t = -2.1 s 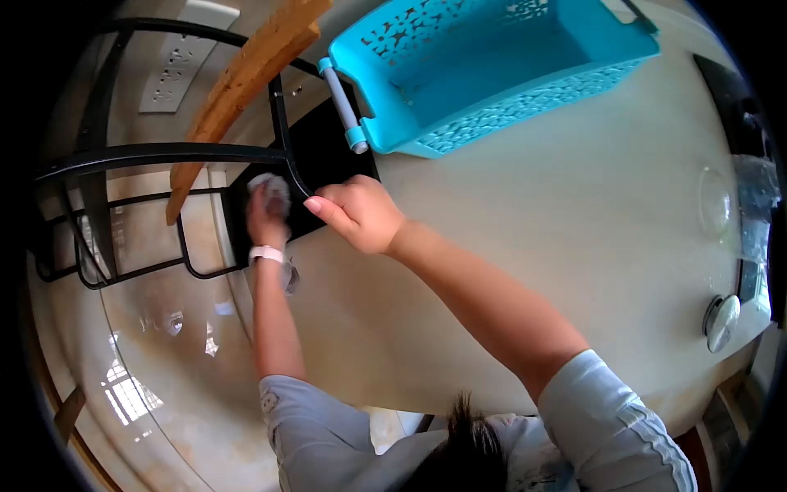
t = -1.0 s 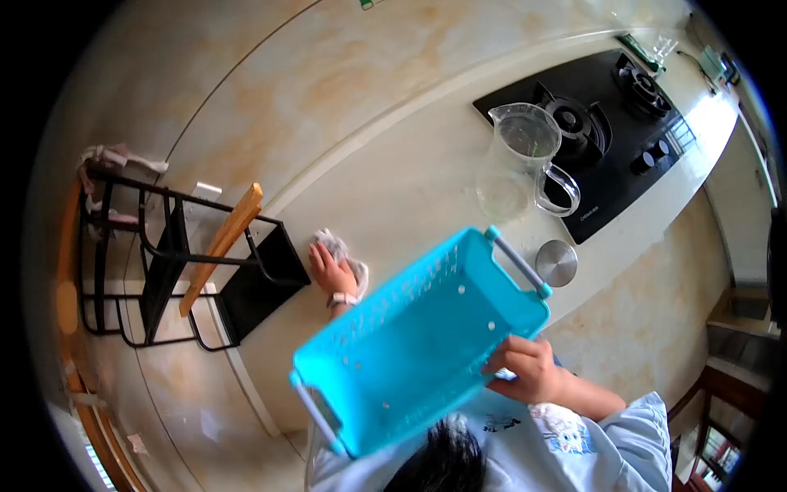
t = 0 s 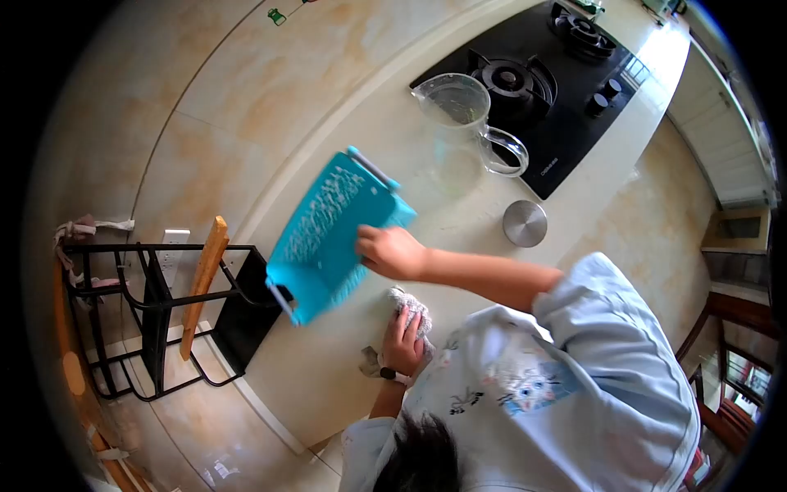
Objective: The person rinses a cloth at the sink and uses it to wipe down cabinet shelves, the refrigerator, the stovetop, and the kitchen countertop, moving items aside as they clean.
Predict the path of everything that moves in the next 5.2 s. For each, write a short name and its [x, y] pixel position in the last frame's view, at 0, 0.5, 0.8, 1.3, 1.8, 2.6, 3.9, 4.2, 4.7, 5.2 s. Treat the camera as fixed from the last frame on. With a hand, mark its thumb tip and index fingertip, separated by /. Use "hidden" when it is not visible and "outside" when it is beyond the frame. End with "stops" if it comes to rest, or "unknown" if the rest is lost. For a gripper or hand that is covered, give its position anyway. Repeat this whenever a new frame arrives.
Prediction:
white cleaning cloth: [411, 315] [404, 300] [381, 216] [388, 155] [450, 208] [432, 293] stops
turquoise plastic basket: [334, 236] [291, 203] stops
clear glass pitcher: [455, 125] [455, 125] [458, 123] [619, 81] [566, 105] [445, 155] [542, 195] stops
left hand: [419, 337]/[417, 316] [414, 314]/[409, 293] [387, 218]/[364, 198] [393, 151]/[381, 132] [457, 231]/[466, 206] [546, 482]/outside unknown
right hand: [368, 264]/[369, 253] [444, 201]/[458, 187] [483, 137]/[509, 148] [655, 123]/[649, 148] [594, 123]/[605, 153] [462, 101]/[470, 84] unknown

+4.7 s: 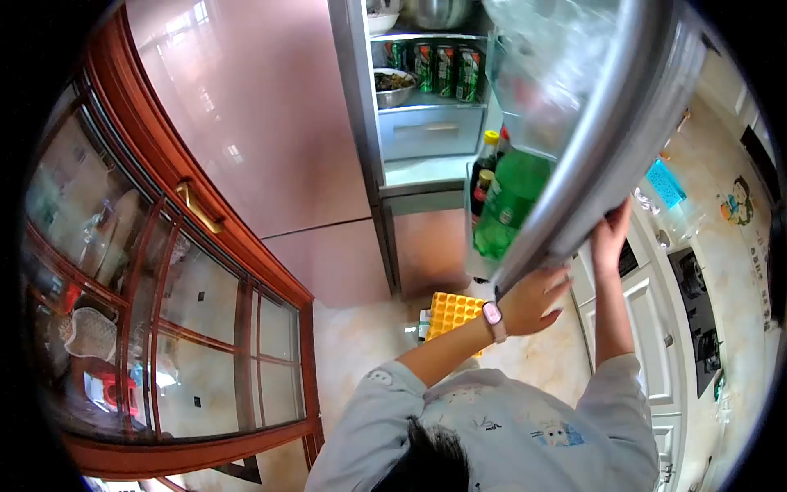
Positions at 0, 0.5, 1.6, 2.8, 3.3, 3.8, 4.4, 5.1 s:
pink refrigerator door: [578, 141] [611, 161] [612, 141] [583, 151] [549, 148] [475, 48] [464, 52] [462, 63]
pink refrigerator door: [252, 117] [252, 117] [252, 117] [151, 218] [237, 130] [287, 83] [322, 77] [329, 86]
left hand: [554, 304]/[564, 273] [362, 137]/[324, 115] [347, 129]/[313, 108] [160, 301]/[164, 291] [271, 244]/[237, 234] [346, 143]/[318, 129] [359, 125]/[326, 117] [340, 121]/[323, 120]
right hand: [597, 210]/[617, 184] [660, 196]/[651, 190] [660, 195]/[653, 186] [662, 196]/[656, 190] [559, 217]/[577, 195] [402, 121]/[414, 98] [387, 105]/[397, 85] [383, 111]/[391, 89]

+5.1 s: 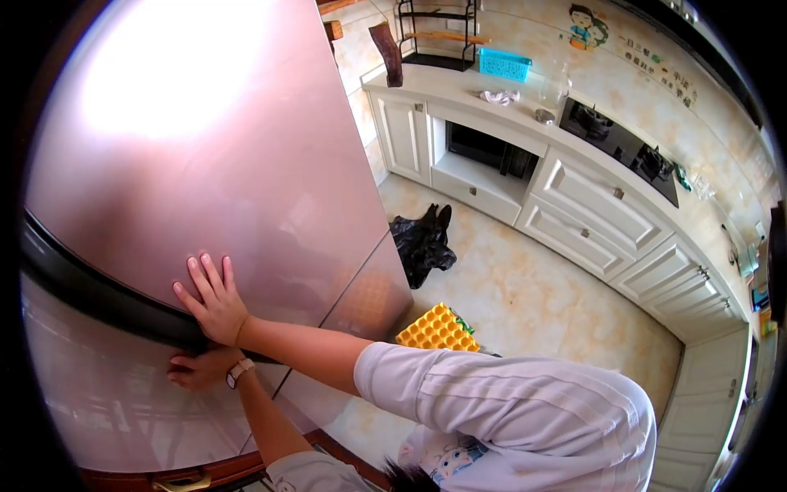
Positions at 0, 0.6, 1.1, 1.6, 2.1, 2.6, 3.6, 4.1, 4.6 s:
pink refrigerator door: [215, 160] [210, 203] [202, 193] [208, 166] [256, 150] stops
pink refrigerator door: [129, 394] [85, 388] [95, 384] [111, 393] [151, 390] [151, 390] [151, 390] [151, 390] hidden
left hand: [176, 356]/[165, 363] [181, 355]/[167, 370] [176, 356]/[172, 356] [176, 350]/[166, 366] [201, 299]/[175, 345] [201, 268]/[192, 292] [222, 293]/[213, 311] [480, 350]/[460, 344] [486, 213]/[471, 194]
right hand: [194, 306]/[176, 281] [211, 332]/[205, 323] [215, 332]/[207, 322] [234, 345]/[213, 335] [594, 360]/[594, 358] [583, 355]/[579, 354] [592, 388]/[590, 392] [613, 316]/[611, 319] [588, 210]/[594, 202]

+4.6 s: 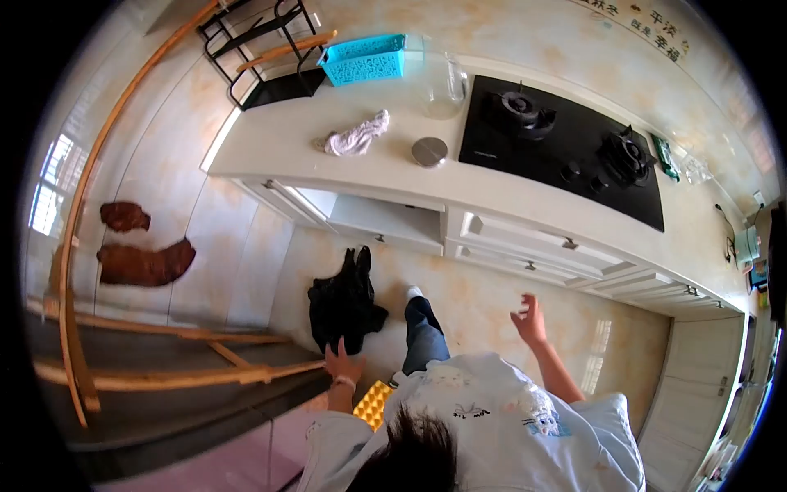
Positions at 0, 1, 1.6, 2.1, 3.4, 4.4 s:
white cleaning cloth: [355, 137] [365, 130] [366, 126] [297, 148] [382, 121] [400, 99]
round steel lid: [429, 153] [425, 147] [427, 148] [456, 144] [496, 214] [450, 160]
left hand: [365, 359]/[341, 338] [364, 144]/[378, 128] [363, 143]/[376, 125] [300, 149]/[304, 135] [385, 119]/[393, 110] [402, 94]/[409, 84]
right hand: [511, 316]/[522, 296] [416, 158]/[430, 126] [416, 154]/[436, 129] [441, 147]/[470, 128] [479, 208]/[518, 209] [443, 154]/[474, 158]

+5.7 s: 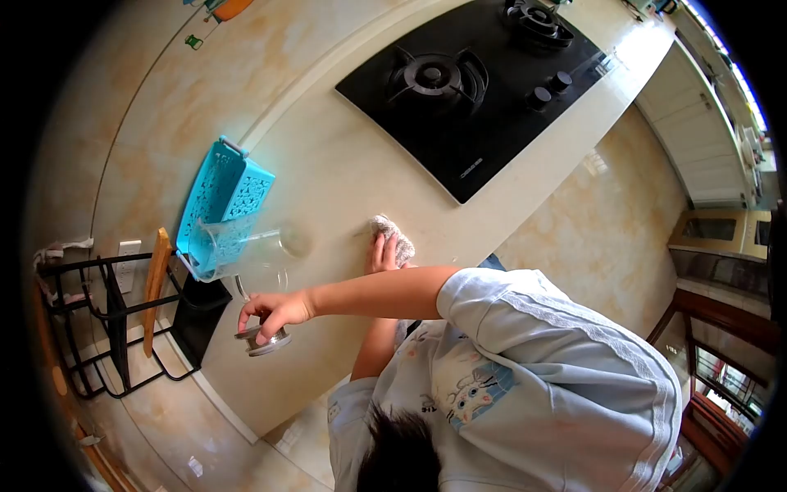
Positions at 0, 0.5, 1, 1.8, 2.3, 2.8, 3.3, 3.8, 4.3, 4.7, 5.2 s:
white cleaning cloth: [392, 239] [392, 239] [393, 241] [313, 125] [432, 210] [386, 251] [540, 179] [507, 176] [585, 125] [628, 83] [657, 77]
round steel lid: [264, 338] [273, 328] [311, 297] [318, 292] stops
left hand: [409, 261]/[394, 235] [404, 261]/[393, 236] [401, 259]/[393, 236] [318, 116]/[303, 98] [426, 225]/[437, 196] [382, 245]/[365, 226] [542, 190]/[540, 167] [521, 199]/[514, 175] [593, 131]/[590, 115] [629, 80]/[626, 70] [648, 62]/[646, 59]
right hand: [263, 347]/[245, 334] [289, 349]/[264, 317] [322, 312]/[305, 282] [577, 305]/[585, 294] [591, 294]/[593, 287] [624, 291]/[625, 284] [588, 291]/[592, 280] [516, 217]/[526, 188] [596, 158]/[612, 151] [641, 143]/[648, 133] [668, 116]/[674, 106]

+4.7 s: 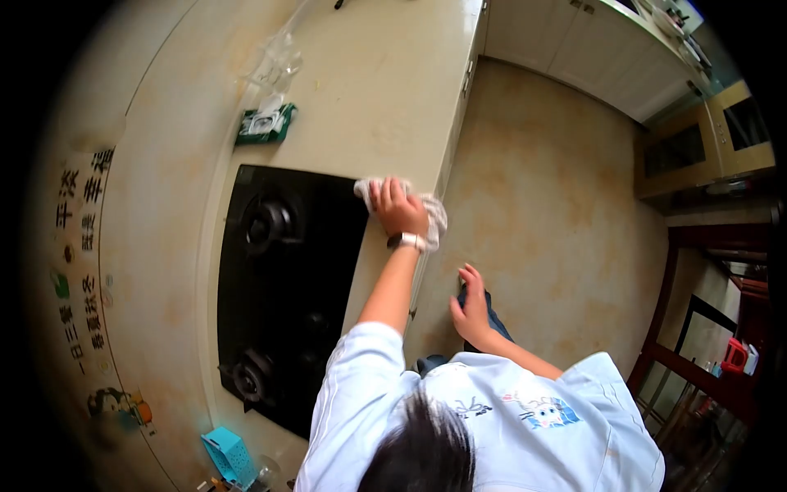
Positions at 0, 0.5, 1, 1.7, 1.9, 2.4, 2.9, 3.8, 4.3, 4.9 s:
white cleaning cloth: [406, 204] [422, 182] [320, 285] [340, 183] [327, 232] [297, 169] [284, 168] [223, 225] [222, 278] [268, 320]
left hand: [405, 194]/[395, 178] [384, 181]/[385, 165] [346, 411]/[347, 396] [329, 444]/[334, 429] [325, 433]/[329, 418] [341, 444]/[343, 433] [346, 417]/[353, 409] [357, 409]/[364, 417] [345, 417]/[359, 417] [342, 411]/[358, 415]
right hand: [455, 303]/[464, 273] [471, 250]/[489, 194] [328, 311]/[307, 283] [339, 209]/[322, 188] [344, 258]/[320, 242] [303, 191]/[285, 177] [295, 178]/[275, 170] [229, 233]/[217, 239] [233, 284]/[222, 299] [281, 336]/[263, 336]

